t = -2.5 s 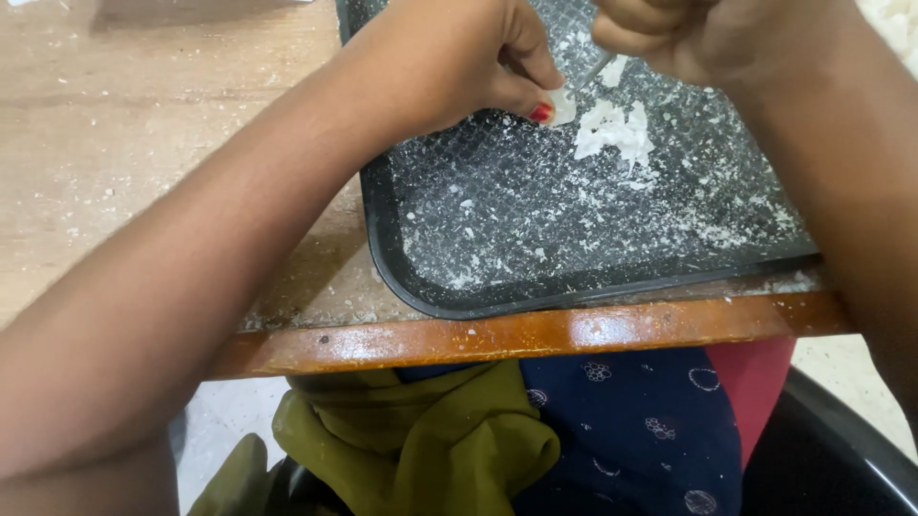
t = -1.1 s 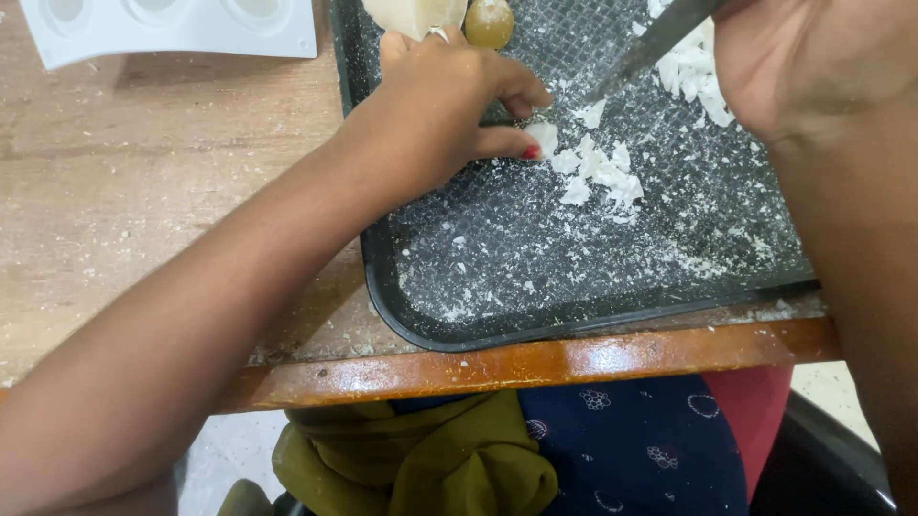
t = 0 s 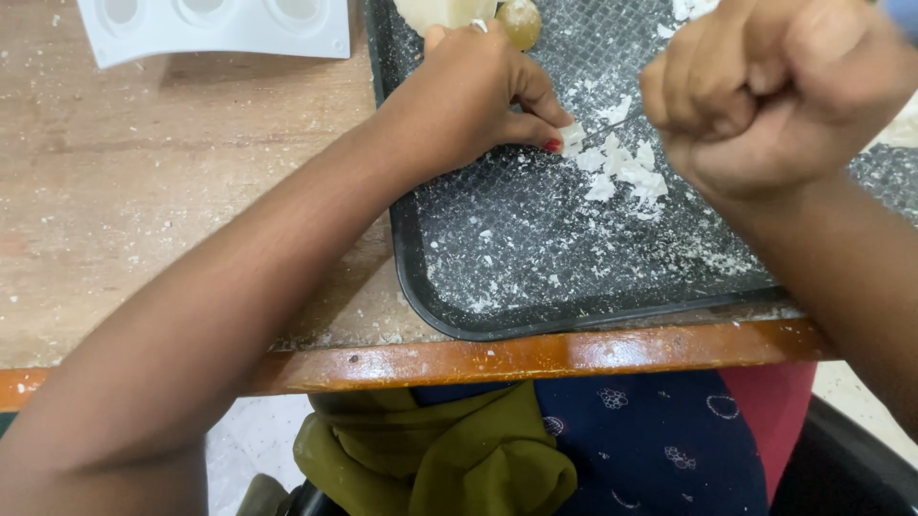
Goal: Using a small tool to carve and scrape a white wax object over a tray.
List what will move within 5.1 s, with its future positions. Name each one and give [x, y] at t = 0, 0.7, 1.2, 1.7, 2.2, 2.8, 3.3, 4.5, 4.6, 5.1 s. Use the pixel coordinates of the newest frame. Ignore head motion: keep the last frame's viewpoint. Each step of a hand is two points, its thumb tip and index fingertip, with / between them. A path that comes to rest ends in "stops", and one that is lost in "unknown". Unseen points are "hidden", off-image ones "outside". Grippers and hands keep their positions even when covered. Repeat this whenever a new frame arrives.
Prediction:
small metal knife: hidden hidden [650, 95] [654, 79] [657, 67] [651, 73] [683, 63] [632, 116] [643, 103] [647, 91]
left hand: [561, 138]/[560, 118] [565, 147]/[563, 127] [566, 151]/[561, 131] [568, 153]/[565, 134] [560, 141]/[567, 111] [558, 149]/[553, 120] [568, 169]/[557, 130] [549, 148]/[564, 115] [551, 144]/[568, 115] [572, 148]/[588, 121]
right hand: [817, 16]/[764, 80] outside/[784, 51] outside/[815, 32] unknown

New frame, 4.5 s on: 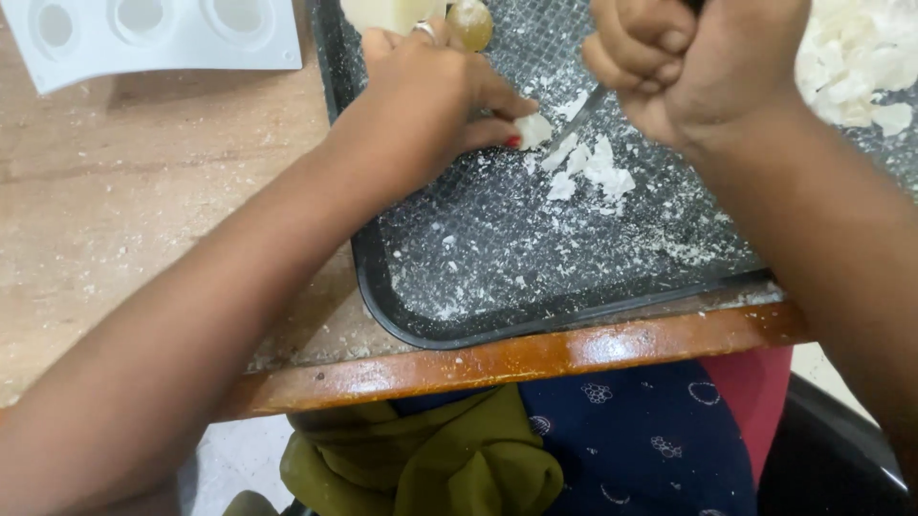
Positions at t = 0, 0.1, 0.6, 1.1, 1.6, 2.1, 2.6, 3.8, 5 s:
small metal knife: [588, 106] [599, 92] [607, 79] [594, 96] [578, 112] [561, 129] [614, 75] [589, 100] [600, 92]
left hand: [512, 142]/[524, 108] [513, 139]/[528, 108] [533, 142]/[547, 114] [527, 145]/[541, 113] [527, 146]/[536, 114] [524, 141]/[533, 107] [517, 143]/[531, 110] [526, 138]/[541, 102] [531, 147]/[526, 115]
right hand: outside/[697, 51] outside/[730, 50] outside/[770, 23] outside/[749, 57] outside/[690, 87] [629, 21]/[653, 86] outside/[759, 17] outside/[743, 42] outside/[770, 63]

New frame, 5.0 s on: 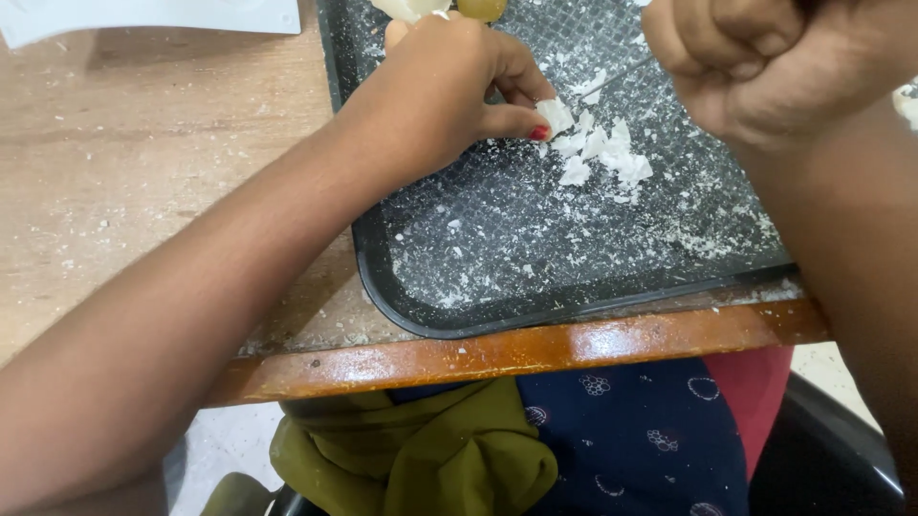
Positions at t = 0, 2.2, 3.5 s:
small white wax piece: [554, 116] [549, 97] [555, 97]
small metal knife: [620, 76] [629, 58] [591, 77]
left hand: [545, 131]/[540, 98] [548, 85]/[549, 75] [566, 72]/[549, 71]
right hand: outside/[795, 51] outside/[797, 48] outside/[709, 67]

